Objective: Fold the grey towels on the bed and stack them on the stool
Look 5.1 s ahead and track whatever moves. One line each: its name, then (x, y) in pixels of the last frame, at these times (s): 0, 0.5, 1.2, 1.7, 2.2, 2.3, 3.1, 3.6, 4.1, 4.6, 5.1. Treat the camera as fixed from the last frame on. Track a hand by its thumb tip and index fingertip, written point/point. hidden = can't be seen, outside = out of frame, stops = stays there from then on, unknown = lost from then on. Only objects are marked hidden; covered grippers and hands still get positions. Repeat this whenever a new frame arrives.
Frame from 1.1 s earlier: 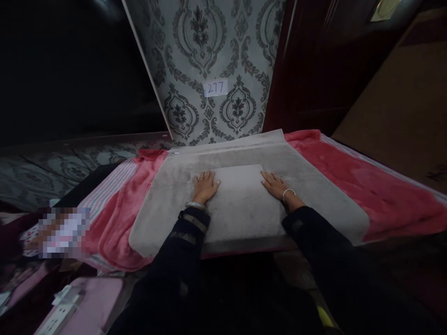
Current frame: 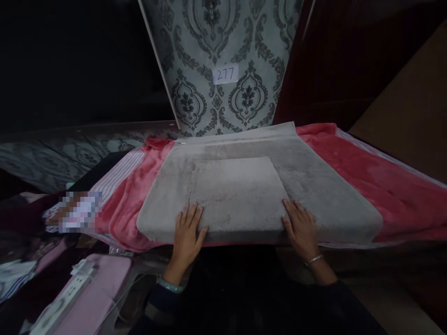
left hand: (203, 226)/(201, 208) (197, 200)/(192, 190) (185, 209)/(192, 192) (180, 203)/(198, 186) (192, 197)/(203, 192) (191, 188)/(199, 183) (196, 177)/(195, 171) (200, 176)/(198, 174) (200, 173)/(199, 174) (200, 174)/(196, 172) (201, 177)/(199, 180)
right hand: (284, 218)/(283, 200) (278, 203)/(281, 188) (294, 201)/(288, 188) (289, 194)/(274, 179) (283, 187)/(268, 182) (287, 176)/(273, 172) (270, 173)/(268, 173) (269, 173)/(269, 174) (268, 170)/(271, 175) (270, 172)/(267, 167) (269, 172)/(267, 171)

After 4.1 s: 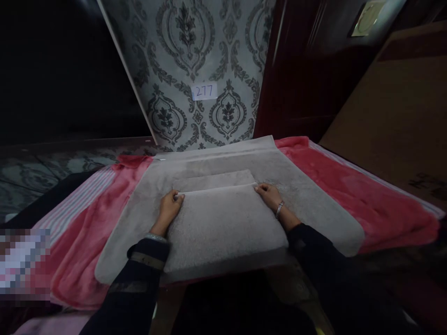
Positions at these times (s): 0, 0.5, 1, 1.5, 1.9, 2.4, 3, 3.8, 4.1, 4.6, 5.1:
left hand: (182, 195)/(181, 197) (181, 197)/(178, 194) (183, 201)/(181, 204) (181, 198)/(175, 205) (181, 198)/(177, 204) (207, 199)/(205, 187) (215, 211)/(210, 195) (219, 219)/(218, 204) (204, 216)/(202, 202) (206, 214)/(203, 200) (205, 227)/(204, 211)
right hand: (254, 187)/(258, 192) (256, 189)/(253, 183) (256, 189)/(254, 187) (256, 186)/(255, 186) (254, 187)/(254, 185) (241, 194)/(238, 181) (232, 204)/(233, 191) (235, 202)/(234, 191) (208, 222)/(202, 207) (259, 203)/(257, 191) (209, 247)/(206, 226)

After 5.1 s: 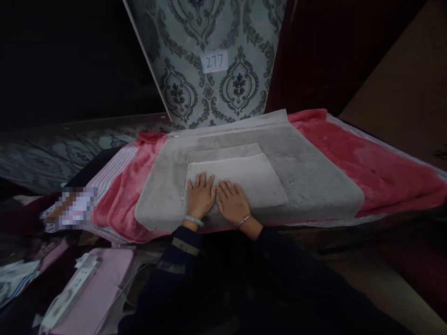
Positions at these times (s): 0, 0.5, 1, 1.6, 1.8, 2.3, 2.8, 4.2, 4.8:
left hand: (214, 188)/(213, 177) (215, 188)/(214, 176) (200, 200)/(201, 188) (199, 201)/(201, 188) (199, 200)/(201, 187) (199, 200)/(201, 188) (209, 173)/(211, 162) (214, 160)/(212, 154) (207, 163)/(198, 157)
right hand: (217, 202)/(214, 188) (273, 193)/(270, 178) (203, 209)/(197, 193) (232, 191)/(230, 177) (224, 179)/(221, 168) (250, 167)/(253, 158) (217, 177)/(211, 165) (237, 155)/(241, 148) (242, 153)/(247, 147)

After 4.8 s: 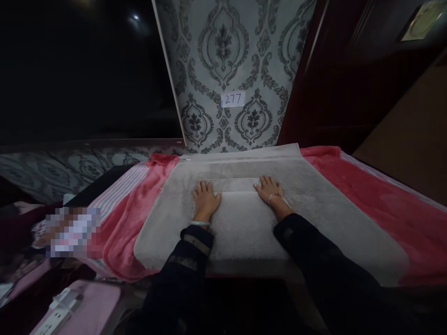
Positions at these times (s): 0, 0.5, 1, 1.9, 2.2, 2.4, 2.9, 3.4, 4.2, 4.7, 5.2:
small grey towel: (242, 218) (242, 218) (242, 218) (242, 218) (242, 218) (242, 218) (249, 219) (258, 187) (245, 222) stops
left hand: (219, 192)/(211, 183) (217, 192)/(214, 183) (219, 191)/(215, 184) (218, 224)/(220, 210) (218, 229)/(219, 213) (213, 260)/(212, 224) (188, 243)/(206, 223) (193, 187)/(193, 186) (219, 188)/(216, 179) (225, 197)/(222, 186) (226, 197)/(222, 187)
right hand: (257, 184)/(261, 178) (213, 190)/(215, 182) (271, 188)/(272, 180) (268, 254)/(269, 222) (293, 254)/(290, 228) (306, 249)/(300, 224) (301, 234)/(287, 214) (310, 185)/(307, 182) (252, 185)/(252, 173) (251, 193)/(255, 183) (240, 194)/(241, 182)

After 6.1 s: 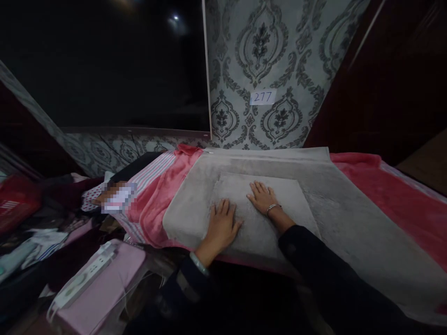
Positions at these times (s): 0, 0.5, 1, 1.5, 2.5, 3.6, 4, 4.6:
left hand: (241, 220)/(236, 204) (239, 233)/(238, 215) (239, 235)/(238, 216) (226, 235)/(230, 222) (241, 221)/(239, 205) (220, 198)/(217, 202) (222, 197)/(216, 203) (231, 196)/(221, 202)
right hand: (248, 195)/(251, 184) (221, 196)/(220, 184) (223, 190)/(220, 182) (223, 214)/(217, 202) (276, 228)/(273, 212) (298, 207)/(298, 205) (295, 206)/(297, 204) (304, 202)/(304, 202)

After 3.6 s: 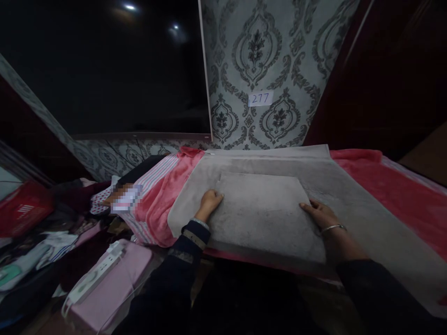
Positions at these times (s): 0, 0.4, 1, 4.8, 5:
left hand: (222, 196)/(220, 200) (223, 195)/(218, 201) (232, 194)/(223, 200) unknown
right hand: (299, 204)/(299, 202) (296, 202)/(297, 201) (305, 198)/(305, 198) (296, 185)/(295, 190) (301, 192)/(300, 198)

